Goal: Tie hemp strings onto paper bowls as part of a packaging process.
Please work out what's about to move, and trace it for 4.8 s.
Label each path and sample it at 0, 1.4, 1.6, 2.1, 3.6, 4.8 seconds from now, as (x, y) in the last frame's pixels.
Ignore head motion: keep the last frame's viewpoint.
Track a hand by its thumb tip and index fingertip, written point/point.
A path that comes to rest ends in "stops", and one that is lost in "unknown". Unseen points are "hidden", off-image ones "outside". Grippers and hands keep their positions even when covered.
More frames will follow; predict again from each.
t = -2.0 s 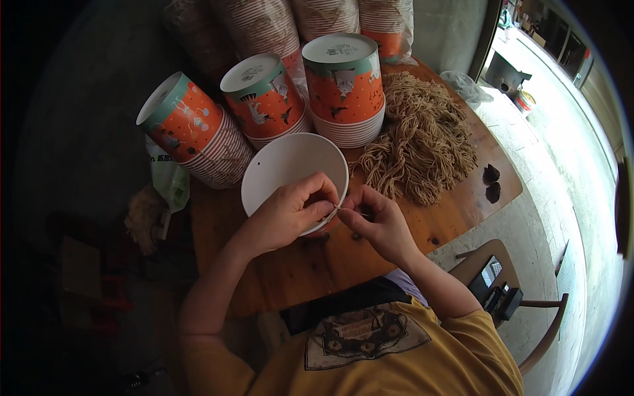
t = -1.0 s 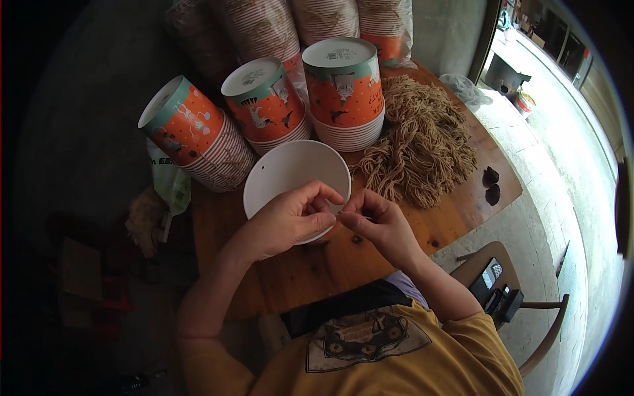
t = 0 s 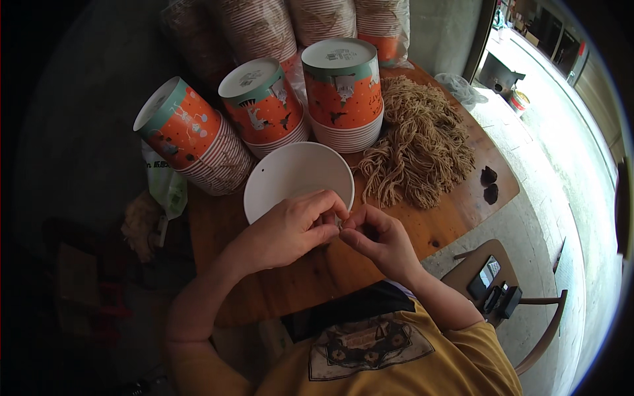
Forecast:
orange paper bowl with white interior: (298, 191) (297, 221) (296, 221) (296, 218) (303, 193) (300, 195)
hemp string: (340, 227) (354, 229) (353, 228) (352, 235) (345, 226) (346, 217)
left hand: (336, 232)/(340, 218) (353, 236)/(356, 218) (351, 237)/(354, 220) (352, 243)/(354, 227) (337, 225)/(337, 221) (341, 212)/(343, 190)
right hand: (343, 234)/(349, 233) (360, 230)/(369, 223) (359, 229)/(368, 222) (359, 238)/(364, 232) (350, 232)/(358, 227) (350, 222)/(358, 220)

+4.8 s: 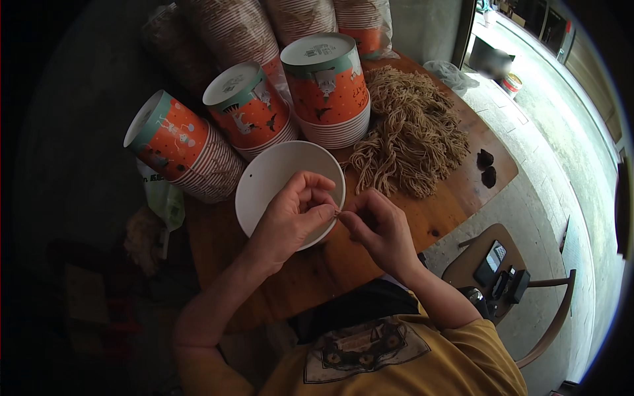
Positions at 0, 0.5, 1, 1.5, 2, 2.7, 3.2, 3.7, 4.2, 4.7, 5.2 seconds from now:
right hand: (343, 218)/(351, 215) (351, 219)/(350, 210) (355, 217)/(352, 209) (342, 205)/(345, 207) (346, 214)/(352, 203) (345, 218)/(350, 214) (345, 214)/(351, 209) (345, 221)/(350, 211) (348, 229)/(351, 217) (347, 220)/(350, 210) (346, 215)/(349, 209)

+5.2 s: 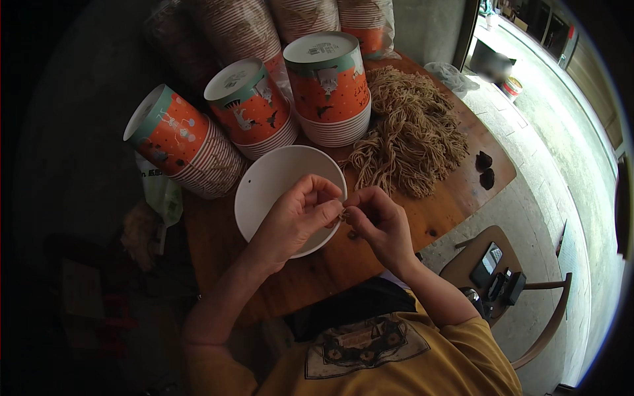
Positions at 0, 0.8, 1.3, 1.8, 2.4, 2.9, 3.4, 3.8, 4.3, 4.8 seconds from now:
left hand: (340, 206)/(337, 195) (338, 205)/(335, 194) (337, 203)/(335, 195) (337, 203)/(335, 194) (333, 211)/(339, 200) (336, 213)/(335, 210) (338, 216)/(336, 210) (336, 217)/(332, 210) (333, 212)/(330, 207) (332, 210)/(330, 205)

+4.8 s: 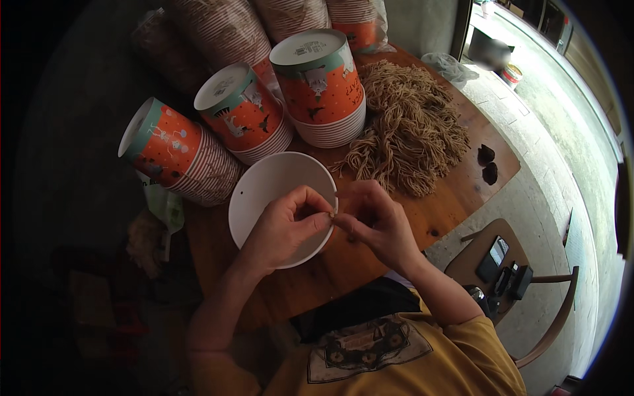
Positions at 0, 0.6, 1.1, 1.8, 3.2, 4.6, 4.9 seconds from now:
hemp string: (333, 216) (335, 212) (335, 214) (333, 217) (339, 213) (345, 213) (344, 213)
left hand: (327, 215)/(325, 210) (332, 215)/(330, 211) (329, 214)/(326, 207) (326, 204)/(330, 212) (337, 223)/(338, 206) (333, 220)/(333, 213) (330, 218)/(332, 211)
right hand: (339, 217)/(341, 203) (339, 217)/(345, 211) (341, 215)/(346, 210) (339, 225)/(347, 220) (348, 215)/(348, 215) (362, 201)/(352, 205) (364, 204)/(347, 207)

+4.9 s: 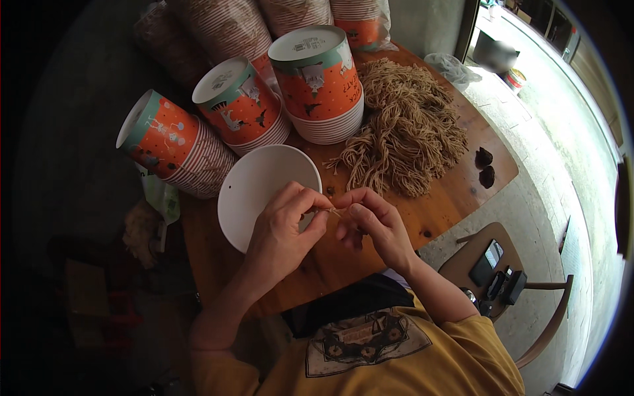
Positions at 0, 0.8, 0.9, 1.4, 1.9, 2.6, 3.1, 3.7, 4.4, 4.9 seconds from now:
right hand: (356, 202)/(339, 204) (356, 202)/(353, 207) (357, 199)/(351, 206) (345, 203)/(338, 210) (345, 216)/(352, 205) (341, 210)/(348, 200) (334, 211)/(335, 207) (340, 206)/(339, 204) (340, 206)/(343, 206) (342, 206)/(344, 197)

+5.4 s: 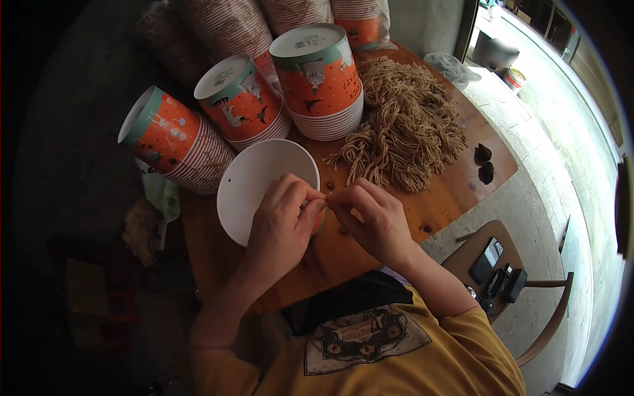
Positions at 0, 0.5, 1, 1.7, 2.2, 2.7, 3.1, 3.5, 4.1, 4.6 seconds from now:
orange paper bowl with white interior: (269, 195) (267, 194) (268, 193) (267, 190) (267, 184) (270, 179) (272, 183) (277, 183) (273, 179) (257, 189)
hemp string: (327, 200) (327, 203) (326, 202) (321, 198) (325, 195) (317, 209) (314, 215) (286, 232) (254, 233) (281, 155)
left hand: (319, 203)/(314, 200) (318, 200)/(312, 198) (314, 194)/(307, 197) (313, 194)/(307, 191) (307, 223)/(295, 222) (308, 221)/(302, 199) (318, 226)/(313, 201) (306, 231)/(304, 221) (260, 228)/(263, 226) (205, 191)/(211, 193)
right hand: (334, 209)/(338, 196) (326, 214)/(336, 202) (328, 210)/(340, 203) (325, 203)/(333, 195) (333, 195)/(335, 196) (327, 206)/(320, 211) (320, 217)/(318, 205) (299, 231)/(292, 222) (288, 217)/(267, 224) (428, 110)/(408, 95)

